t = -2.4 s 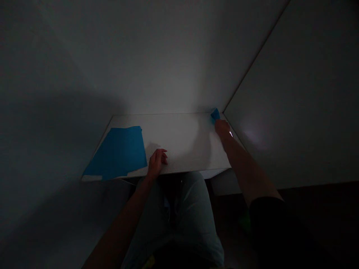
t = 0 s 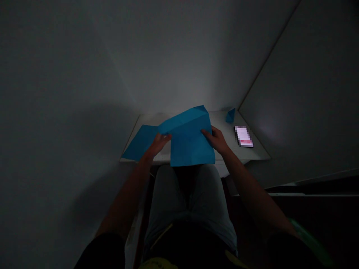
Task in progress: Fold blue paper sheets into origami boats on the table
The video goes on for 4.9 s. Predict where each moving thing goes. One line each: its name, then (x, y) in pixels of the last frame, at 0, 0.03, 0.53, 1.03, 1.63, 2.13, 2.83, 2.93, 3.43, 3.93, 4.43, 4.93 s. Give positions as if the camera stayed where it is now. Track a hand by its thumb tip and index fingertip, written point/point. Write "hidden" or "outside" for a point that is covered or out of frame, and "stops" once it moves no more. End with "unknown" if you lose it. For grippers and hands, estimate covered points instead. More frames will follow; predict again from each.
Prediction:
blue folding paper: (190, 137) (191, 137) (194, 150) (188, 146) (188, 145) (191, 148) (190, 147) (190, 148) (191, 151) stops
left hand: (170, 130)/(169, 126) (171, 133)/(173, 131) (183, 143)/(181, 142) (181, 146)/(172, 133) (178, 143)/(176, 140) (182, 147)/(184, 142) (189, 157)/(189, 146) (189, 158)/(188, 146) (185, 153)/(187, 149) (179, 150)/(183, 147) (186, 162)/(187, 151) (176, 152)/(180, 147)
right hand: (202, 131)/(200, 129) (203, 131)/(201, 130) (206, 141)/(203, 139) (197, 143)/(203, 135) (200, 142)/(201, 141) (198, 145)/(200, 138) (193, 151)/(192, 146) (193, 152)/(192, 147) (197, 151)/(194, 149) (200, 149)/(195, 147) (196, 161)/(195, 151) (208, 153)/(202, 147)

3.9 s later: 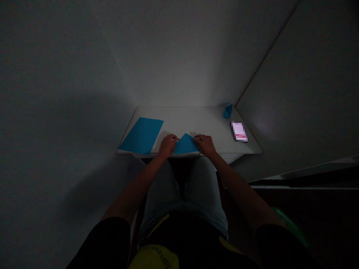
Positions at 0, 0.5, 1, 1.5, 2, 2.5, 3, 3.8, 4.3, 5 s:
blue folding paper: (186, 145) (187, 144) (189, 145) (188, 142) (189, 149) (189, 151) (189, 151) (189, 154) (189, 136) (188, 137)
left hand: (176, 143)/(180, 140) (183, 155)/(184, 145) (174, 145)/(178, 140) (176, 141)/(172, 134) (176, 155)/(179, 149) (178, 150)/(178, 146) (177, 151)/(175, 144) (176, 154)/(178, 152) (179, 141)/(178, 140) (179, 141)/(177, 139)
right hand: (197, 143)/(192, 141) (193, 154)/(192, 144) (204, 146)/(199, 140) (201, 140)/(201, 135) (200, 155)/(196, 147) (199, 149)/(197, 147) (199, 148)/(197, 140) (200, 154)/(199, 152) (202, 137)/(201, 137) (197, 141)/(198, 137)

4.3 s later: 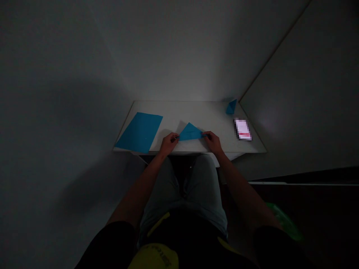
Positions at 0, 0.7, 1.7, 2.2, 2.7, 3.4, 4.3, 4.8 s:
blue folding paper: (190, 132) (189, 134) (185, 137) (185, 138) (187, 143) (189, 142) (189, 136) (190, 136)
left hand: (179, 138)/(179, 136) (179, 138)/(177, 136) (184, 144)/(178, 130) (182, 144)/(183, 139) (180, 140)/(183, 137) (182, 142)/(185, 138) (191, 143)/(189, 135) (191, 144)/(190, 134)
right hand: (203, 134)/(202, 134) (199, 138)/(199, 133) (192, 134)/(189, 132) (192, 142)/(191, 139) (193, 139)/(191, 136) (196, 141)/(194, 137) (189, 138)/(191, 134) (189, 139)/(189, 132)

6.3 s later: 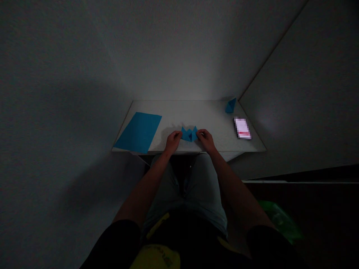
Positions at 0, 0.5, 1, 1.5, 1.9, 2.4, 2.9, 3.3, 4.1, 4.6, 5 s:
blue folding paper: (190, 135) (189, 132) (188, 135) (187, 137) (192, 134) (223, 110) stops
blue folding paper: (139, 132) (139, 132) (139, 132) (139, 132) (139, 132) (139, 132) (139, 132) (139, 132) (168, 136) (186, 119) (187, 131)
left hand: (182, 132)/(182, 135) (182, 131)/(177, 132) (180, 130)/(179, 138) (169, 128)/(174, 132) (171, 128)/(174, 130) (177, 130)/(178, 135) (180, 131)/(179, 134) (157, 142)/(153, 137) (161, 146)/(172, 141) (166, 126)/(164, 119) (174, 131)/(174, 130)
right hand: (196, 132)/(198, 134) (201, 130)/(203, 131) (196, 133)/(199, 138) (196, 136)/(196, 131) (203, 144)/(199, 144) (224, 119)/(222, 120) (218, 120)/(221, 115) (194, 138)/(193, 138) (180, 147)/(179, 135) (201, 117)/(199, 115) (200, 131)/(201, 133)

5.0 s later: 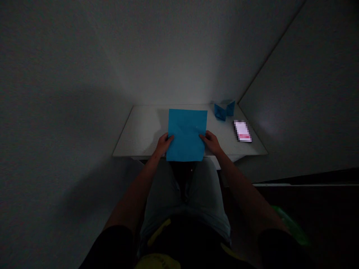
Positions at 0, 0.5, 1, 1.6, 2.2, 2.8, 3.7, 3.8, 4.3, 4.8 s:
blue folding paper: (187, 135) (186, 141) (183, 146) (185, 142) (185, 140) (186, 146) (186, 144) (186, 144) (186, 144) (186, 146)
left hand: (174, 135)/(174, 134) (169, 136)/(170, 135) (174, 139)/(171, 133) (175, 137)/(173, 136) (175, 134)/(178, 130) (181, 144)/(184, 138) (182, 152)/(183, 148) (182, 153)/(183, 148) (181, 152)/(183, 149) (180, 147)/(182, 146)
right hand: (200, 135)/(202, 137) (203, 138)/(202, 140) (196, 142)/(199, 130) (198, 136)/(198, 133) (193, 138)/(191, 134) (190, 143)/(186, 138) (190, 154)/(187, 143) stops

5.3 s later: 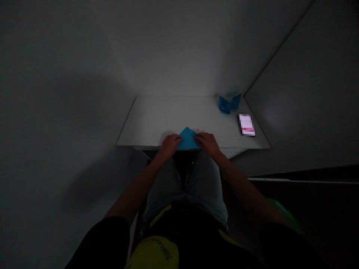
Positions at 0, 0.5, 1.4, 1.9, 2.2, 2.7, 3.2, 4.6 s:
blue folding paper: (188, 139) (189, 140) (189, 145) (189, 145) (189, 139) (189, 143) (189, 148) (189, 132)
left hand: (179, 141)/(183, 139) (177, 139)/(177, 138) (174, 147)/(179, 143) (176, 144)/(178, 140) (176, 141)/(175, 134) (177, 139)/(176, 137) (176, 147)/(177, 145) (180, 135)/(179, 134)
right hand: (196, 141)/(193, 138) (202, 139)/(200, 136) (204, 149)/(198, 143) (202, 144)/(199, 141) (201, 138)/(199, 130) (201, 137)/(199, 136) (201, 148)/(200, 145) (202, 130)/(201, 131)

